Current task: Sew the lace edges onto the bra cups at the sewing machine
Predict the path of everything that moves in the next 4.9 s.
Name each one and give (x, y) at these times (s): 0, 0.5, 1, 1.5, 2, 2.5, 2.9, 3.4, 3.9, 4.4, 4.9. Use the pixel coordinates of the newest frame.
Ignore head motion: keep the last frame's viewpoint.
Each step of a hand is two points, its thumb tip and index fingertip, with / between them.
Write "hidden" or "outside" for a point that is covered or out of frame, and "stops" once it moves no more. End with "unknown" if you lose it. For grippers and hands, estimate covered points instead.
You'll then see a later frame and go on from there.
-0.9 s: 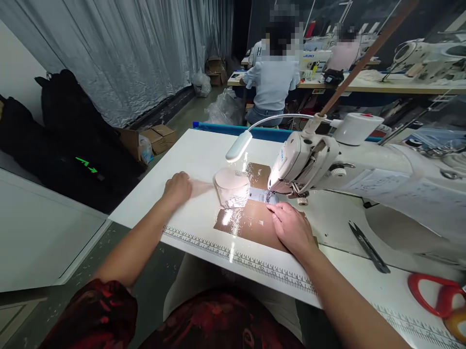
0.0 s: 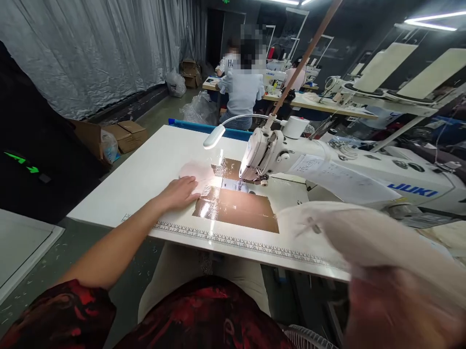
pale pink bra cup with sheer mesh: (196, 176) (159, 179) stops
white lace-covered bra cup: (371, 242) (223, 233) (229, 247) (224, 237) (245, 246) (231, 240) (232, 242) (237, 240) (242, 226) (241, 223) (235, 242)
left hand: (199, 194)/(197, 187) (207, 221)/(207, 223) (218, 237)/(223, 208) (212, 219)/(219, 220) (213, 221)/(217, 206) (232, 240)/(233, 234) (233, 227)/(232, 233) (231, 234)/(239, 226) (223, 225)/(229, 221) (224, 228)/(233, 216) (235, 231)/(236, 225)
right hand: (351, 243)/(362, 226) (247, 230)/(250, 227) (233, 242)/(236, 232) (242, 229)/(240, 227) (247, 232)/(251, 231) (238, 226)/(240, 233) (237, 223)/(240, 231) (243, 219)/(244, 226) (265, 209)/(262, 211) (262, 210)/(260, 211) (237, 225)/(237, 231)

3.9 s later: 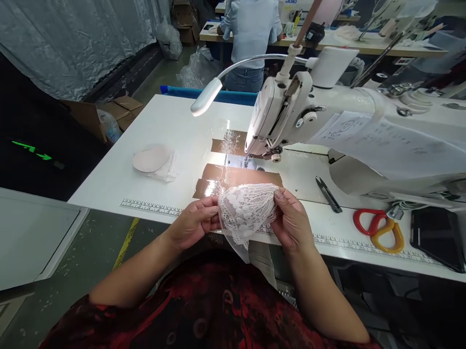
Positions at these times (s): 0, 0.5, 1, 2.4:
white lace-covered bra cup: (246, 210) (244, 207) (236, 230) (224, 165)
left hand: (223, 211)/(231, 205) (224, 215)/(235, 200) (236, 219)/(239, 210) (247, 185)/(241, 189)
right hand: (274, 190)/(271, 191) (271, 190)/(269, 191) (238, 212)/(239, 217) (253, 183)/(244, 185)

